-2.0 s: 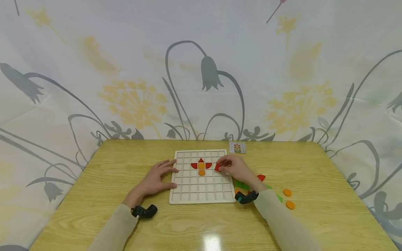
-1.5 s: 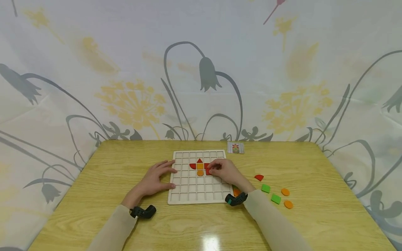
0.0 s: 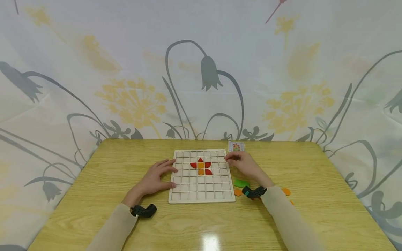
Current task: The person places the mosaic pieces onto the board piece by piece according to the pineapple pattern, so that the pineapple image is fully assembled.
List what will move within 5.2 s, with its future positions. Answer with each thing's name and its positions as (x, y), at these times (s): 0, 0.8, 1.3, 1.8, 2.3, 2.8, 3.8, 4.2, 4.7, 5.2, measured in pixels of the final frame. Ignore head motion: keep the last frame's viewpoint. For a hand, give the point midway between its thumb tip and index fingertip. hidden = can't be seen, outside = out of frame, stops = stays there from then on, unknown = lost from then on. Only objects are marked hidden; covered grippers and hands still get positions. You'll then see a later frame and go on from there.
red quarter-circle tile: (260, 177) (260, 177) (259, 177) (259, 170) (240, 164) (210, 164) (193, 173) stops
right hand: (227, 160) (262, 170) (260, 175) (260, 169) (242, 163) (214, 163) (195, 169) (196, 170) (203, 162) (240, 164)

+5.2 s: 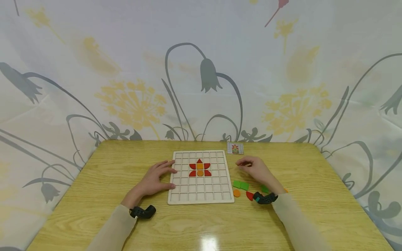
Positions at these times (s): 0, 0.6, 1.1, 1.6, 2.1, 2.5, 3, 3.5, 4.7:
green square tile: (264, 189) (264, 189) (262, 188) (260, 179) (254, 171) (231, 172) (203, 179) stops
right hand: (239, 165) (261, 184) (262, 187) (261, 177) (255, 171) (233, 173) (206, 179) (203, 182) (260, 176)

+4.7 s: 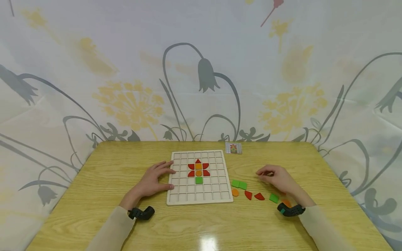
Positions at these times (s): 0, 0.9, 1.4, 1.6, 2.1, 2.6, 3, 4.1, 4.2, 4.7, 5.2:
orange round tile: hidden (282, 191) (276, 180) (264, 177) (232, 178) (209, 180) stops
right hand: (258, 175) (282, 188) (274, 178) (264, 176) (232, 178) (210, 179) (208, 180) (233, 188) (235, 191) (241, 194) (240, 190)

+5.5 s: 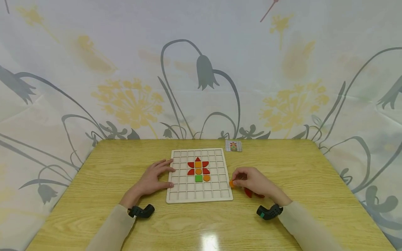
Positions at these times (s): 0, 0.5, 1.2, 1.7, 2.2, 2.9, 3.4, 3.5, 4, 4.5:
orange round tile: (232, 183) (207, 176) (191, 180) stops
right hand: (233, 181) (209, 175) (194, 179) (192, 180) (193, 179) (227, 169) (274, 179) (278, 184) (283, 197) (285, 196)

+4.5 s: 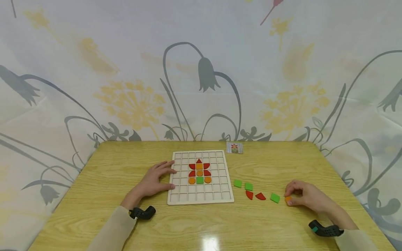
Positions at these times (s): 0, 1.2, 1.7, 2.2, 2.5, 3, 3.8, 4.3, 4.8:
orange round tile: (288, 200) (224, 181) (201, 187) stops
green square tile: (237, 183) (237, 183) (237, 183) (237, 183) (237, 183) (238, 183) (238, 184) (239, 178) (225, 180)
right hand: (286, 198) (224, 182) (202, 188) (200, 190) (202, 188) (229, 178) (240, 183) (241, 176) (227, 180)

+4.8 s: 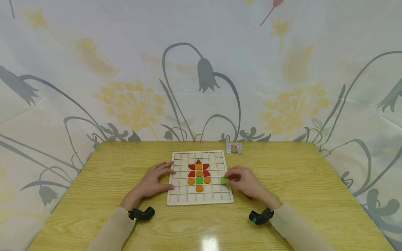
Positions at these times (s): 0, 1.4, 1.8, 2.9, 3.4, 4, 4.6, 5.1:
green square tile: (224, 181) (208, 188) (208, 188) (208, 188) (208, 188) (208, 188) hidden hidden
green square tile: (248, 187) (248, 187) (248, 187) (250, 184) (243, 177) (216, 180) (192, 187) (191, 189)
right hand: (226, 180) (220, 183) (243, 180) (250, 183) (244, 175) (219, 179) (195, 188) (194, 189)

